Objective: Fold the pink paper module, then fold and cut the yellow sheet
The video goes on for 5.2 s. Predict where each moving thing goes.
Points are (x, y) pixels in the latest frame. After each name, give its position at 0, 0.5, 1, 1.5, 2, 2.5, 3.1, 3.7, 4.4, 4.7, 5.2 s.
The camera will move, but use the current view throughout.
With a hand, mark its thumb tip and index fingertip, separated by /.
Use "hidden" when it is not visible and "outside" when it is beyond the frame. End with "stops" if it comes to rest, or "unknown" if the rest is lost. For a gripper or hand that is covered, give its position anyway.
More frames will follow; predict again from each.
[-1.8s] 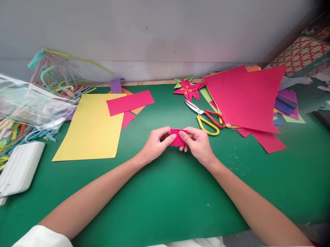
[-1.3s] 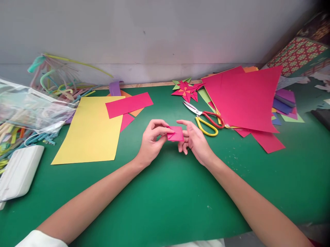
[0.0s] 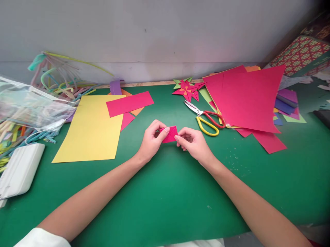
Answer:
small folded pink paper module: (170, 134) (176, 134) (177, 133) (175, 136) (176, 136) (174, 135) (175, 137) (174, 137) (174, 130) (175, 134) (178, 133)
left hand: (170, 127)/(167, 133) (173, 131)/(166, 140) (174, 130)/(169, 139) (174, 131)/(169, 137) (175, 134)/(171, 142) (176, 132)/(175, 137) (173, 131)/(171, 135) (175, 131)/(171, 136) (168, 131)/(170, 130) (165, 127)/(171, 122) (177, 134)/(170, 143)
right hand: (174, 136)/(177, 139) (178, 131)/(181, 139) (176, 135)/(181, 140) (176, 133)/(181, 141) (177, 134)/(184, 142) (175, 136)/(180, 143) (174, 138)/(183, 144) (176, 132)/(176, 139) (194, 119)/(181, 117) (177, 133)/(178, 120) (177, 131)/(178, 136)

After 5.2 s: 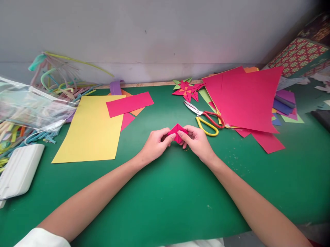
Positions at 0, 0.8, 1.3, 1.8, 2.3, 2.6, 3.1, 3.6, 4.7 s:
left hand: (177, 135)/(170, 143) (175, 133)/(172, 139) (174, 133)/(167, 139) (176, 135)/(175, 135) (175, 134)/(170, 141) (175, 133)/(169, 141) (176, 134)/(171, 141) (175, 135)/(166, 143) (172, 131)/(171, 137)

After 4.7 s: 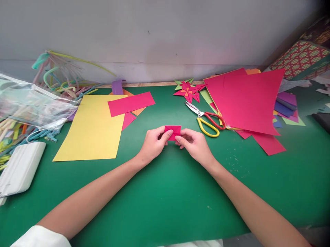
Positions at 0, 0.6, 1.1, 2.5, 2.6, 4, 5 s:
small folded pink paper module: (173, 133) (175, 119) (178, 109) stops
yellow paper sheet: (95, 127) (95, 127) (95, 127) hidden hidden (77, 80) (194, 122)
pink rectangular paper strip: (131, 104) (131, 104) (131, 104) (131, 104) (131, 104) (131, 104) (145, 108)
left hand: (173, 131)/(173, 138) (161, 121)/(162, 117) (171, 129)/(173, 119) unknown
right hand: (175, 137)/(175, 137) (183, 133)/(177, 126) (195, 124)/(189, 122) (190, 127)/(184, 127) (190, 127)/(184, 127) (177, 137)/(170, 127) (212, 118)/(225, 104)

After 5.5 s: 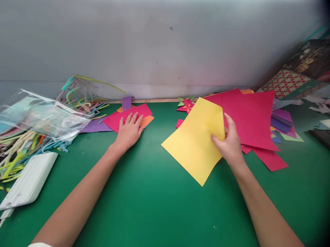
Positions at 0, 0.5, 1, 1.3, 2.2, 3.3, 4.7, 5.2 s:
yellow paper sheet: (197, 140) (191, 142) (189, 165) (181, 164) (166, 174) (172, 176) (180, 177) (180, 175)
left hand: (144, 125)/(141, 115) (154, 132)/(167, 122) (171, 166)/(168, 175) (165, 170)/(163, 177) (160, 143)/(163, 138) (157, 138)/(155, 129) (168, 154)/(157, 156) (168, 146)/(168, 145)
right hand: (210, 135)/(225, 115) (206, 134)/(215, 120) (200, 136)/(197, 131) (187, 150)/(180, 149) (181, 158)/(173, 148) (179, 164)/(166, 158) (181, 159)/(170, 154) (179, 162)/(170, 153)

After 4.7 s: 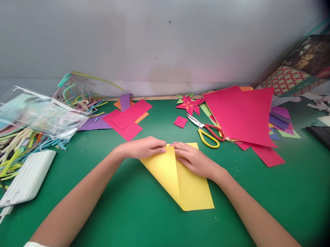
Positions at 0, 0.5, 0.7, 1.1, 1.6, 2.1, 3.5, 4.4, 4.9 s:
left hand: (167, 151)/(156, 153) (167, 143)/(167, 142) (158, 153)/(164, 147) (158, 172)/(164, 159) (159, 177)/(164, 160) (159, 177)/(163, 159) (161, 154)/(162, 157) (172, 150)/(164, 145) (171, 152)/(162, 145)

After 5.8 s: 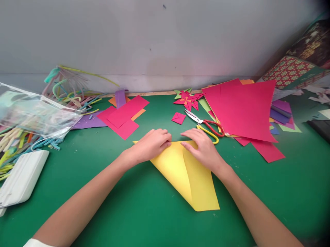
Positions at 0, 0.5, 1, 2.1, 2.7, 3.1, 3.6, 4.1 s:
yellow paper sheet: (183, 171) (185, 173) (186, 173) (190, 171) (183, 162) (183, 164) (191, 163) (194, 163)
left hand: (170, 141)/(167, 146) (173, 143)/(170, 148) (174, 144)/(171, 150) (166, 143)/(165, 144) (165, 132)/(156, 121) (153, 130)/(142, 117) (151, 131)/(151, 129) (152, 132)/(151, 132)
right hand: (183, 142)/(180, 136) (184, 147)/(183, 146) (184, 147)/(185, 149) (186, 143)/(185, 148) (187, 138)/(185, 141) (187, 139)/(184, 142) (190, 138)/(189, 141) (192, 137)/(191, 139)

